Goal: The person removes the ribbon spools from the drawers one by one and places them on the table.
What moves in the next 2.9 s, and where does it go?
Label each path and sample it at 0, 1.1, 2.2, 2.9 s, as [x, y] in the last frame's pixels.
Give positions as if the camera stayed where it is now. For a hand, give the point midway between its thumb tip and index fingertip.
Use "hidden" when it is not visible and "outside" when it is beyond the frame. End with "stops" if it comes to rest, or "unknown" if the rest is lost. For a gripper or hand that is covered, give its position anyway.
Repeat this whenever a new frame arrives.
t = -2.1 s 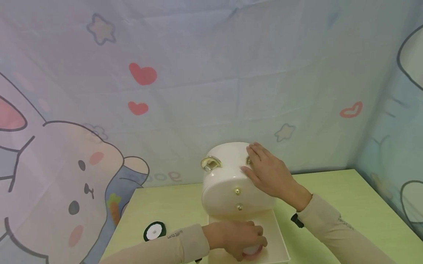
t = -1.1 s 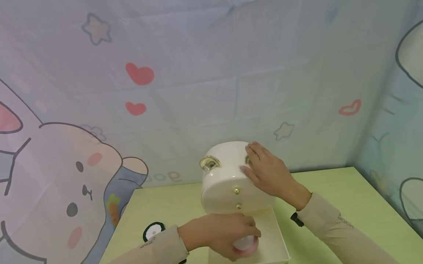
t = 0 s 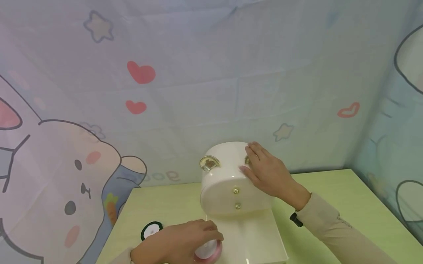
pink ribbon spool: hidden [169, 242] [168, 255] [168, 256]

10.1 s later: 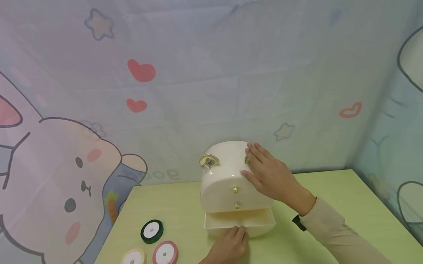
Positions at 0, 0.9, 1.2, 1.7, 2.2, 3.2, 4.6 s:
left hand: [240, 227] [238, 223] [238, 221] [238, 219] [238, 216] [238, 215] unknown

